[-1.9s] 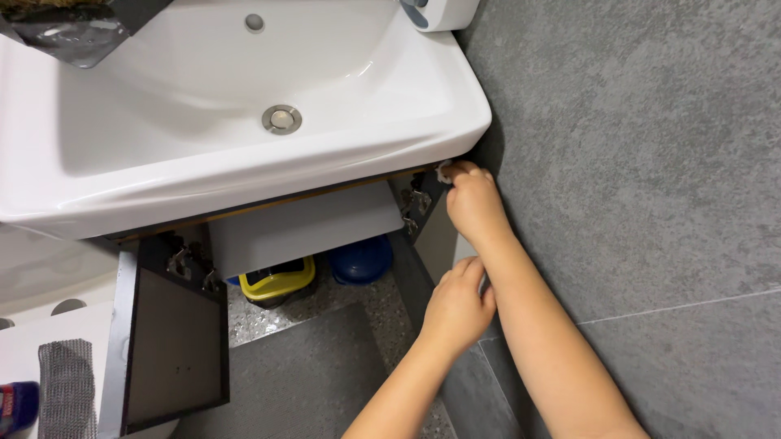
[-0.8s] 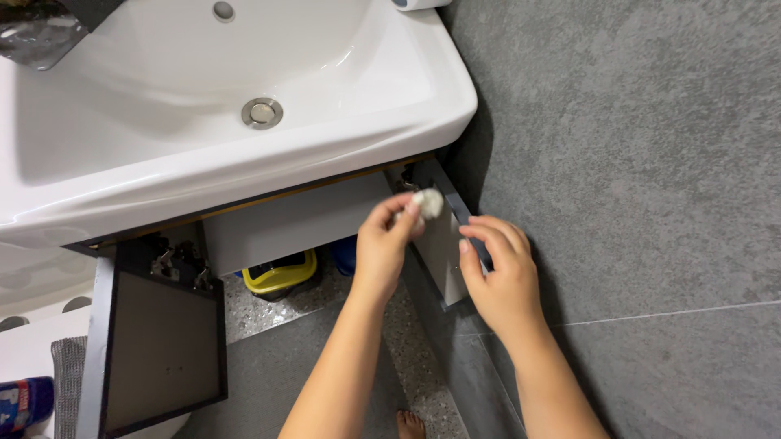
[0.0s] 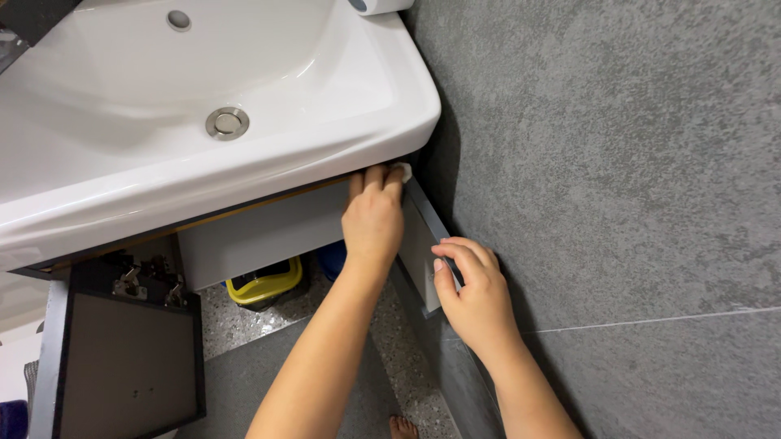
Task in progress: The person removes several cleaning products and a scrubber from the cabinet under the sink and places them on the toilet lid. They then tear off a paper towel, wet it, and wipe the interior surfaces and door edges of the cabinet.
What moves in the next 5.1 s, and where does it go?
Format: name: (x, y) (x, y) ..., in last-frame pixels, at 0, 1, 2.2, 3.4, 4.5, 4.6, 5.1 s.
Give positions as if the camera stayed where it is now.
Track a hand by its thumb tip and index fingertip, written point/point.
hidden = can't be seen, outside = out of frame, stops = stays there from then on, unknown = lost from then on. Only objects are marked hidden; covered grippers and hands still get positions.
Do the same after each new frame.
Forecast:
small crumpled white tissue: (402, 172) (412, 176) (409, 198) (424, 290) (392, 229) (398, 212) (391, 233)
gray cabinet door, right-hinged: (422, 246) (434, 258) (430, 253) (418, 247) (419, 242) stops
left hand: (392, 192)/(399, 169) (405, 195)/(414, 175) (406, 232)/(410, 201) (417, 310)/(425, 289) (397, 248)/(396, 220) (400, 238)/(400, 211) (392, 251)/(392, 227)
right hand: (439, 263)/(439, 248) (488, 270)/(484, 245) (467, 292)/(469, 270) (460, 290)/(465, 271) stops

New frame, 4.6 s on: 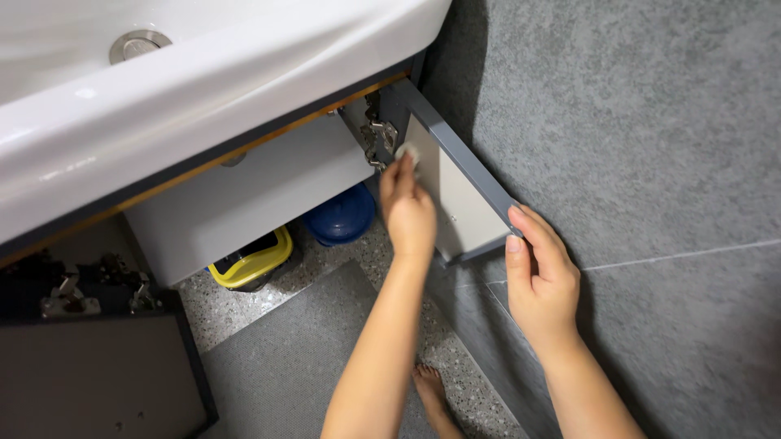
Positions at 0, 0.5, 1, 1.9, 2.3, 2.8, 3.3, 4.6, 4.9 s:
small crumpled white tissue: (406, 154) (398, 183) (392, 194) (412, 276) (404, 227) (386, 202) (375, 194) (490, 305) (518, 242)
left hand: (414, 187)/(409, 152) (403, 205)/(398, 177) (392, 208)/(393, 189) (414, 278)/(407, 260) (406, 234)/(402, 217) (383, 203)/(378, 188) (377, 204)/(375, 187) (459, 297)/(454, 282) (526, 226)/(548, 205)
right hand: (513, 235)/(516, 212) (511, 236)/(514, 211) (511, 236)/(514, 211) (511, 238)/(514, 212) (510, 237)/(513, 212) (510, 239)/(513, 215) (507, 238)/(512, 213) (500, 309)/(499, 291) (527, 253)/(531, 242)

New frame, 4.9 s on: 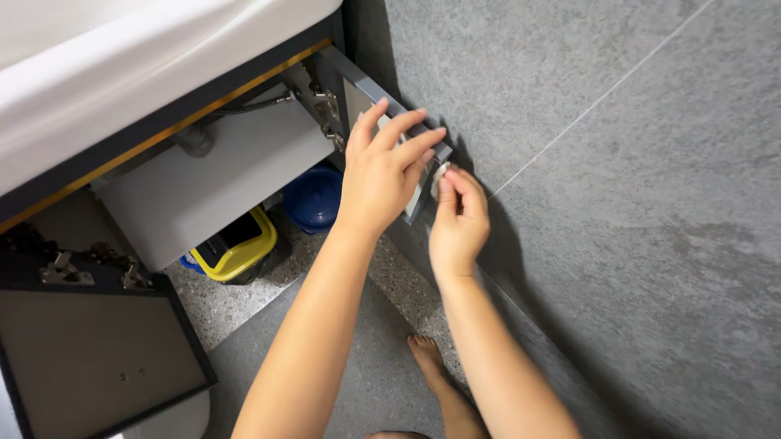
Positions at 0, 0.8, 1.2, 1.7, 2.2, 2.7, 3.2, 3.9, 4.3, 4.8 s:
small crumpled white tissue: (439, 179) (427, 207) (433, 203) (401, 261) (298, 362) outside (194, 426) (266, 373) (209, 366) (41, 408)
gray cabinet door, left-hinged with gold knob: (100, 356) (100, 356) (100, 356) (100, 356) (100, 356) (100, 356) (78, 394) (77, 415) (84, 361) (82, 351)
left hand: (425, 155)/(435, 133) (419, 160)/(435, 147) (418, 161)/(433, 149) (394, 175)/(406, 149) (282, 364)/(304, 344) outside (195, 421)/(186, 429) (262, 377)/(257, 372) (212, 366)/(201, 358) (51, 405)/(16, 398)
right hand: (448, 186)/(451, 178) (443, 198)/(445, 189) (440, 205)/(443, 199) (406, 253)/(405, 249) (299, 351)/(291, 344) (120, 380)/(109, 375) outside/(26, 437) outside (86, 390)/(56, 370) (99, 382)/(75, 356)

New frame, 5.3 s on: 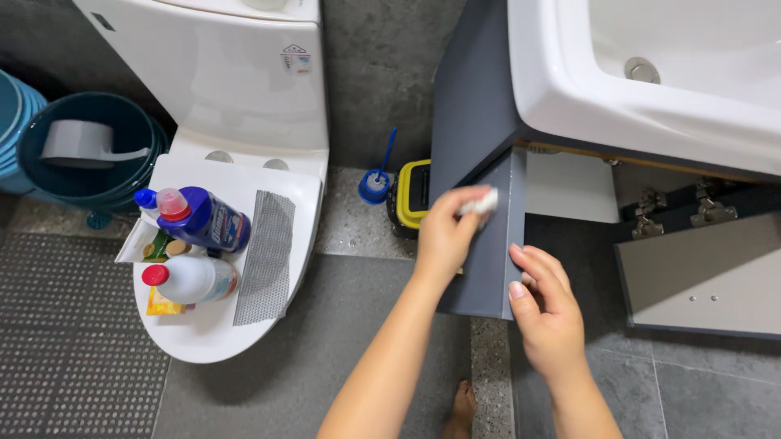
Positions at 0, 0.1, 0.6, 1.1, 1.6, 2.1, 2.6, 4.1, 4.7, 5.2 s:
small crumpled white tissue: (481, 204) (483, 233) (434, 238) (432, 327) (465, 253) (440, 204) hidden hidden hidden hidden
white toilet paper roll: hidden hidden hidden hidden hidden hidden hidden outside outside (293, 56)
left hand: (479, 209)/(484, 194) (477, 230)/(486, 213) (439, 240)/(437, 231) (438, 325)/(437, 323) (459, 248)/(458, 245) (450, 247)/(447, 243) (467, 266)/(465, 259) outside outside outside/(301, 21)
right hand: (514, 286)/(514, 253) (516, 287)/(516, 253) (513, 291)/(514, 256) (457, 332)/(457, 311) (470, 254)/(467, 247) (447, 212)/(445, 206) (464, 244)/(460, 240) (454, 36)/(443, 14) (379, 69)/(373, 66) (339, 37)/outside

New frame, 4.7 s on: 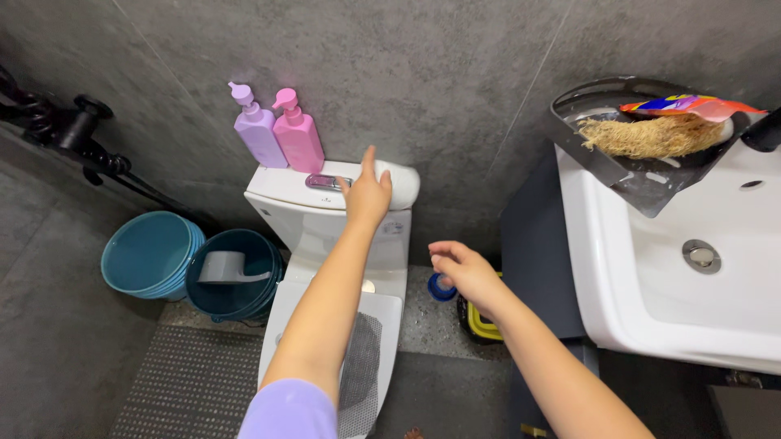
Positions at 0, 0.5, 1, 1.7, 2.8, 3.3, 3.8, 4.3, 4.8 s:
white toilet paper roll: (395, 185) (375, 271) (373, 273) (377, 292) (358, 171) (369, 169) stops
folded length of white toilet paper: hidden hidden (405, 307) (426, 238) (430, 249) (484, 265) (715, 268) (756, 209) (752, 176)
left hand: (387, 175)/(369, 153) (357, 217)/(377, 222) (354, 246)/(361, 228) (369, 254)/(380, 254) (370, 184)/(377, 169) (503, 253)/(521, 198) (720, 239)/(697, 214) (749, 195)/(727, 175) (725, 154)/(735, 151)
right hand: (436, 259)/(431, 248) (407, 251)/(399, 222) (399, 290)/(389, 280) (432, 253)/(414, 239) (447, 244)/(435, 239) (489, 264)/(495, 252) (748, 274)/(746, 249) outside outside

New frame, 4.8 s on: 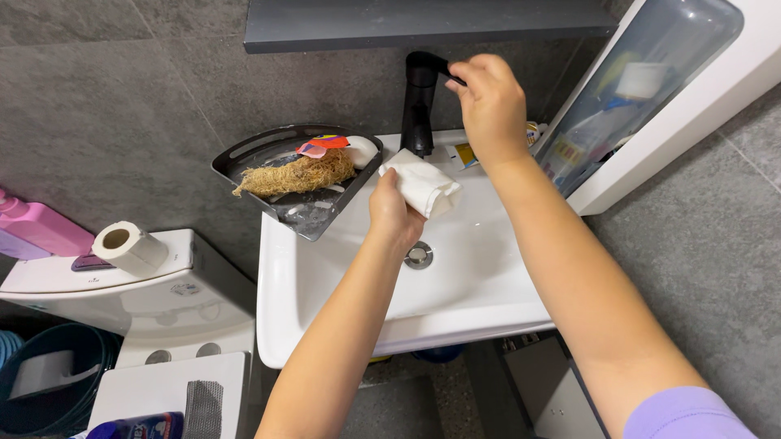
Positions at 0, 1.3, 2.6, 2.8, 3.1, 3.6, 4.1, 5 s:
folded length of white toilet paper: (421, 183) (414, 180) (405, 401) (406, 370) (437, 313) (457, 298) (456, 303) (463, 307)
left hand: (391, 171)/(409, 165) (383, 172)/(392, 155) (368, 419)/(360, 397) (366, 418)/(356, 400) (378, 393)/(365, 376) (412, 350)/(413, 342) (442, 295)/(444, 283) (432, 276)/(431, 274)
right hand: (460, 83)/(453, 69) (466, 121)/(479, 83) (427, 402)/(409, 393) (424, 366)/(418, 358) (422, 328)/(435, 308) (434, 312)/(451, 295) (434, 325)/(450, 305) (432, 319)/(454, 307)

